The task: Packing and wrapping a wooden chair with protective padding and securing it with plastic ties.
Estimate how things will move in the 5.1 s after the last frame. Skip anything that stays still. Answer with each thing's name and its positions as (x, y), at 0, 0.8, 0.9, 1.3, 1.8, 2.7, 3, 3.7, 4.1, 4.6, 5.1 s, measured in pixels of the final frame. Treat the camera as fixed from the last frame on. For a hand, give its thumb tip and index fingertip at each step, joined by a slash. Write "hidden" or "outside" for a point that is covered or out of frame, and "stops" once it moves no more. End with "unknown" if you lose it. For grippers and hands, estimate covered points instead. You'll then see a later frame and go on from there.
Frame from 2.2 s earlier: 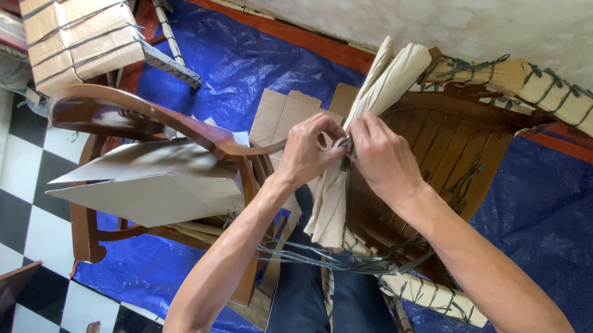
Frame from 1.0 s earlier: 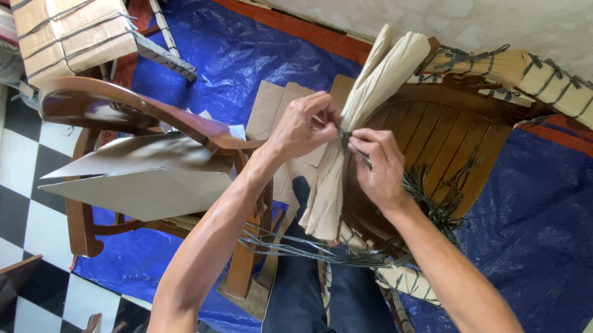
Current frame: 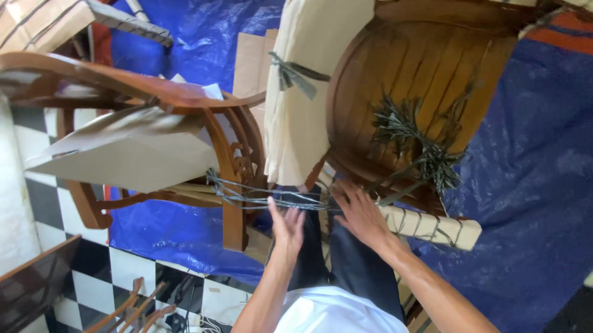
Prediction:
bunch of long plastic strips: (296, 201) (285, 207) (290, 208) (324, 212) (305, 205) (290, 216) (288, 208) (272, 188) stops
dark grey plastic tie: hidden hidden hidden hidden hidden hidden (303, 205) (367, 212) (328, 238) (518, 219) (372, 96)
left hand: (270, 200)/(286, 210) (189, 170)/(204, 181) (189, 167)/(204, 176) (250, 184)/(260, 190) (265, 188)/(271, 190) (255, 195)/(259, 197) (247, 193)/(250, 193) (241, 197)/(241, 196) (283, 203)/(318, 215) (297, 184)/(310, 198) (295, 105)/(297, 103)
right hand: (337, 219)/(337, 192) (356, 223)/(361, 212) (370, 225)/(379, 215) (449, 214)/(444, 198) (356, 200)/(350, 198) (344, 196)/(341, 197) (345, 209)/(342, 210) (374, 232)/(358, 237) (356, 269)/(336, 281) (564, 324)/(547, 325) (337, 111)/(345, 111)

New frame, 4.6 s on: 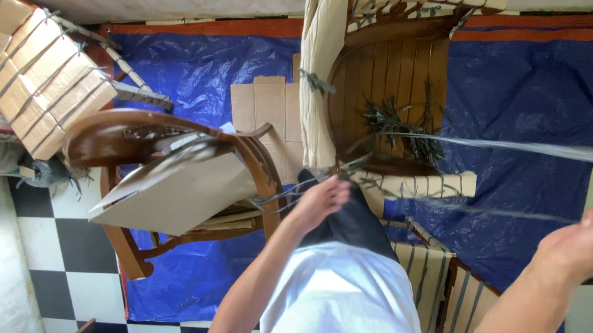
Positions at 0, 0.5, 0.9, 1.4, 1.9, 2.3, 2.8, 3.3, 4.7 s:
dark grey plastic tie: (519, 148) (364, 104) (373, 99) (332, 101) (298, 122) (295, 112) (313, 101) (316, 93) (317, 111)
left hand: (334, 178)/(347, 187) (301, 126)/(302, 126) (302, 124)/(312, 124) (278, 129)/(280, 129) (255, 124)/(267, 125) (278, 117)/(278, 108) (305, 113)/(302, 100) (319, 90)/(317, 81) (308, 94)/(312, 107)
right hand: (585, 212)/(574, 218) (337, 124)/(344, 122) (323, 134)/(321, 132) (335, 123)/(335, 119) (365, 124)/(359, 124) (355, 117)/(352, 112) (324, 109)/(321, 107) (318, 106)/(315, 100) (326, 113)/(324, 105)

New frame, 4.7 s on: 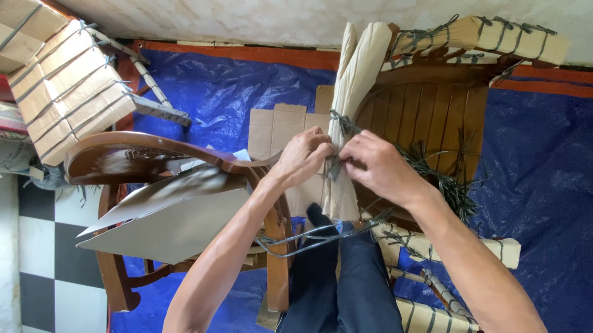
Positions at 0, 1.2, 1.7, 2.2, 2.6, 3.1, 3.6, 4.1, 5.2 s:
bunch of long plastic strips: (324, 234) (324, 234) (324, 234) (324, 234) (324, 234) (324, 234) (324, 234) (324, 234) (343, 230)
dark grey plastic tie: (334, 163) (344, 157) (339, 157) (335, 153) (339, 159) (337, 162) (336, 165) (338, 163) (349, 164)
left hand: (326, 143)/(329, 155) (307, 137)/(318, 144) (304, 142)/(313, 148) (341, 167)/(339, 162) (328, 139)/(335, 136) (331, 164)/(332, 157) (324, 157)/(331, 147) (330, 159)/(334, 151) (323, 239)/(319, 230)
right hand: (344, 168)/(342, 159) (352, 178)/(347, 168) (352, 156)/(348, 155) (337, 159)/(336, 149) (342, 159)/(334, 153) (341, 166)/(344, 166) (337, 163)/(343, 155) (339, 158)/(341, 155) (395, 240)/(393, 233)

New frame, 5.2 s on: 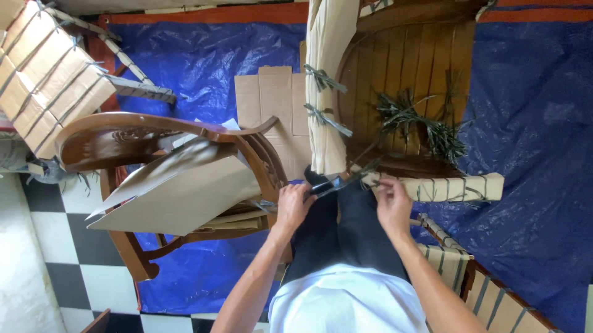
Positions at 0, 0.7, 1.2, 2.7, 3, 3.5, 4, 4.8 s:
bunch of long plastic strips: (332, 185) (341, 125) stops
dark grey plastic tie: hidden (375, 228) outside (364, 106) (347, 83) (307, 59) (388, 32) outside
left hand: (315, 197)/(310, 189) (348, 243)/(346, 241) (306, 195)/(311, 186) (304, 77)/(307, 78) (289, 79)/(290, 82) (273, 63)/(274, 61) (305, 6)/outside (319, 1)/outside
right hand: (383, 189)/(380, 183) (435, 164)/(419, 165) outside/(591, 73) (341, 86)/(343, 81) (358, 85)/(355, 88) (385, 61)/(378, 65) (390, 23)/(382, 23) (340, 1)/outside

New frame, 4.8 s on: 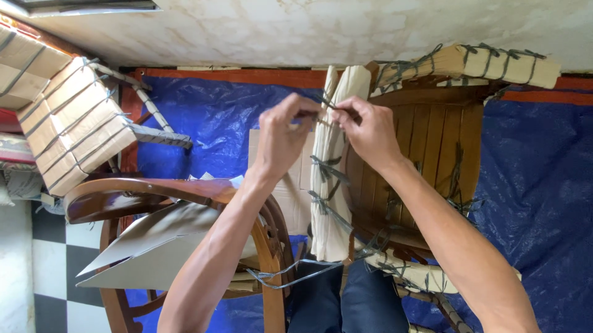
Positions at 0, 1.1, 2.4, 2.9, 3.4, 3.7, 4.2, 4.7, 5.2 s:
dark grey plastic tie: (327, 111) (334, 122) (332, 119) (334, 119) (383, 125) (334, 114) (325, 114) (325, 115) (331, 119)
left hand: (310, 116)/(313, 105) (329, 104)/(327, 115) (319, 107)/(321, 114) (323, 131)/(330, 113) (293, 105)/(296, 99) (327, 122)/(332, 108) (326, 117)/(326, 109) (330, 130)/(326, 123) (310, 102)/(321, 113)
right hand: (332, 112)/(333, 108) (343, 119)/(339, 117) (344, 124)/(343, 116) (336, 125)/(341, 117) (373, 123)/(375, 121) (340, 111)/(343, 111) (335, 120)/(334, 115) (328, 119)/(323, 112) (331, 123)/(329, 126)

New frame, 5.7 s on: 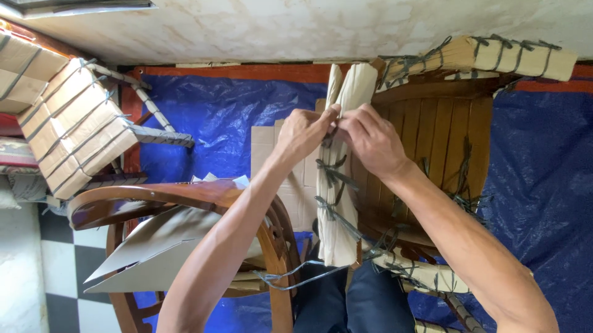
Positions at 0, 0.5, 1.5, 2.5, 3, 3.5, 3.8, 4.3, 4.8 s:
dark grey plastic tie: (332, 130) (333, 126) (332, 109) (338, 121) (337, 126) (337, 126) (339, 126) (341, 128) (344, 136)
left hand: (336, 108)/(329, 133) (319, 115)/(320, 121) (326, 114)/(324, 108) (328, 126)/(330, 115) (330, 129)/(329, 116) (327, 120)/(336, 110) (327, 124)/(331, 115) (326, 120)/(325, 113) (306, 151)/(302, 132)
right hand: (336, 130)/(343, 123) (341, 136)/(347, 133) (329, 121)/(328, 118) (337, 131)/(335, 127) (340, 133)/(340, 118) (339, 127)/(345, 120) (340, 127)/(343, 119) (343, 133)/(348, 128) (388, 159)/(395, 148)

